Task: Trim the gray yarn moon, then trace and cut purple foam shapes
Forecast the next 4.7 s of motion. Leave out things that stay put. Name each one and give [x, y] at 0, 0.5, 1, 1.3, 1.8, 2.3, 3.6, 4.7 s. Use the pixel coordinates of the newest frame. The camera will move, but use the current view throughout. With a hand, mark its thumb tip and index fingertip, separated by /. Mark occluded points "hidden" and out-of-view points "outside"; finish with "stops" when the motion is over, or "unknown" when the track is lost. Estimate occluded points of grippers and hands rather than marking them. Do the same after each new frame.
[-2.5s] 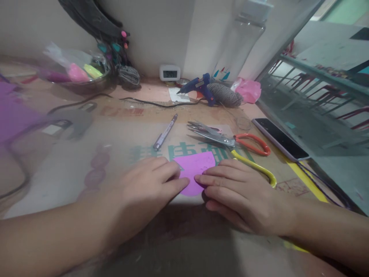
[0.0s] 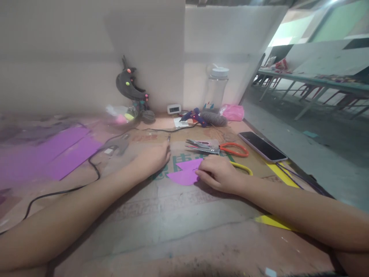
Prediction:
purple foam piece with heart cutout: [184, 178] [192, 177] [194, 177] [198, 182] [190, 182] [194, 185] [194, 183] [191, 181]
lavender mechanical pencil: [168, 145] [206, 169] [214, 146] [214, 148] [208, 181] [206, 184] [206, 181] [212, 187]
left hand: [169, 152]/[168, 149] [184, 178]/[183, 175] [177, 196]/[192, 188] [181, 200]/[195, 193] [187, 203]/[192, 196] [187, 202]/[193, 193] stops
right hand: [196, 172]/[201, 178] [199, 166]/[199, 165] [212, 145]/[208, 145] [212, 145]/[208, 145] [206, 177]/[200, 179] [197, 180]/[193, 183] [201, 178]/[196, 183] [205, 180]/[203, 186]

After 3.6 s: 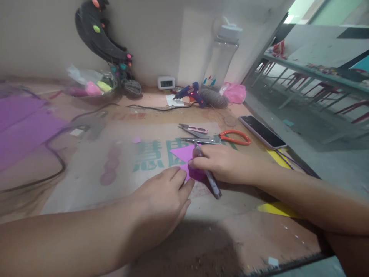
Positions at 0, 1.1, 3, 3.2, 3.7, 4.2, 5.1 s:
purple foam piece with heart cutout: [193, 173] [189, 171] [193, 165] [189, 167] [188, 167] [187, 166] [182, 167]
lavender mechanical pencil: [208, 171] [214, 178] [252, 131] [234, 152] [227, 146] [224, 149] [201, 174]
small gray eraser: [191, 164] [195, 166] hidden [208, 123] stops
left hand: [190, 197]/[191, 183] [189, 197]/[192, 182] [189, 196]/[188, 178] [188, 197]/[187, 177] [185, 196]/[186, 178] [184, 194]/[185, 182] [201, 224]/[194, 207]
right hand: [202, 168]/[196, 174] [207, 171]/[203, 177] [224, 119]/[208, 123] [199, 152]/[199, 151] [211, 133]/[196, 142] [192, 153]/[205, 156] [188, 172]/[194, 174]

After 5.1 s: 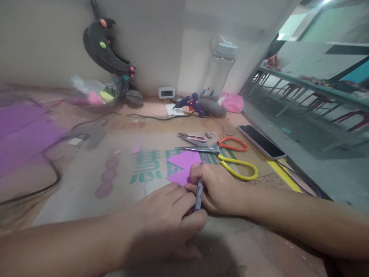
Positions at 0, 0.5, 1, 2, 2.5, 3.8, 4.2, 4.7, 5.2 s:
purple foam piece with heart cutout: [180, 178] [180, 176] [187, 158] [189, 159] [187, 159] [187, 158] [182, 155] [186, 156] [186, 157]
lavender mechanical pencil: [201, 187] [199, 183] [210, 158] [223, 152] [221, 150] [219, 149] [207, 156] [210, 146] [210, 151]
left hand: [201, 242]/[193, 223] [196, 231]/[195, 218] [182, 194]/[185, 179] [180, 182]/[185, 172] [180, 182]/[186, 170] [181, 181]/[185, 169] [185, 179]/[181, 179] [185, 184]/[187, 179] [185, 184]/[184, 179]
right hand: [187, 185]/[193, 186] [188, 184]/[191, 182] [199, 148]/[207, 149] [194, 150]/[194, 154] [192, 154]/[203, 156] [190, 152]/[201, 155] [190, 158]/[189, 166] [229, 108]/[226, 143] [224, 114]/[228, 145]

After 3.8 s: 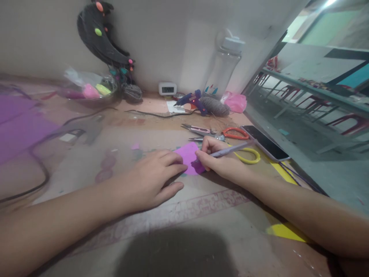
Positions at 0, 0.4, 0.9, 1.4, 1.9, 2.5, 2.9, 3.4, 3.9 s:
lavender mechanical pencil: [225, 151] [216, 159] [218, 148] [217, 153] [215, 154] [230, 145] [225, 150] stops
left hand: [183, 183]/[187, 171] [188, 183]/[183, 182] [188, 188]/[190, 182] [189, 188]/[187, 182] [189, 186]/[188, 181] [186, 180]/[186, 174] stops
right hand: [194, 153]/[205, 156] [198, 161]/[194, 168] [240, 106]/[236, 145] [236, 113]/[238, 147] [232, 115]/[234, 147] [215, 132]/[196, 154] [192, 154]/[204, 157] stops

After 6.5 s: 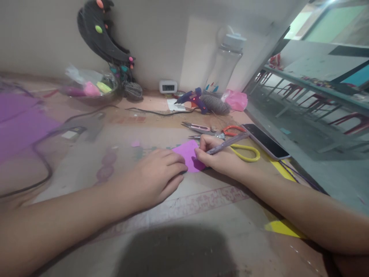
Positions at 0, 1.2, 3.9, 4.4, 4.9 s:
purple foam piece with heart cutout: [189, 156] [190, 156] [198, 159] [210, 88] [181, 16]
lavender mechanical pencil: [224, 144] [225, 145] [223, 113] stops
left hand: [184, 176]/[187, 172] [184, 176]/[187, 172] [194, 168]/[193, 162] [204, 106]/[185, 131] [172, 46]/[163, 88]
right hand: [194, 151]/[205, 154] [198, 151]/[206, 153] [237, 146]/[224, 135] [228, 144]/[220, 133] unknown

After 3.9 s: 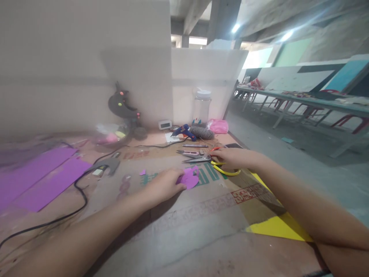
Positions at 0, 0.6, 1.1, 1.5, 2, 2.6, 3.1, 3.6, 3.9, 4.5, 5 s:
purple foam piece with heart cutout: [189, 178] [176, 140] [158, 120] [168, 132] [173, 135] [173, 137] stops
scissors with yellow and orange handles: [209, 159] [207, 160] [201, 160] [193, 161] [192, 163] stops
left hand: [186, 186]/[186, 182] [174, 148]/[168, 162] [156, 130]/[154, 144] [167, 141]/[160, 155] [170, 146]/[162, 161] [170, 146]/[162, 162] [172, 148]/[164, 163] [175, 148]/[171, 163] [175, 148]/[170, 162] [176, 149]/[173, 166] [176, 149]/[174, 166]
right hand: [221, 164]/[210, 156] [213, 163]/[205, 155] unknown

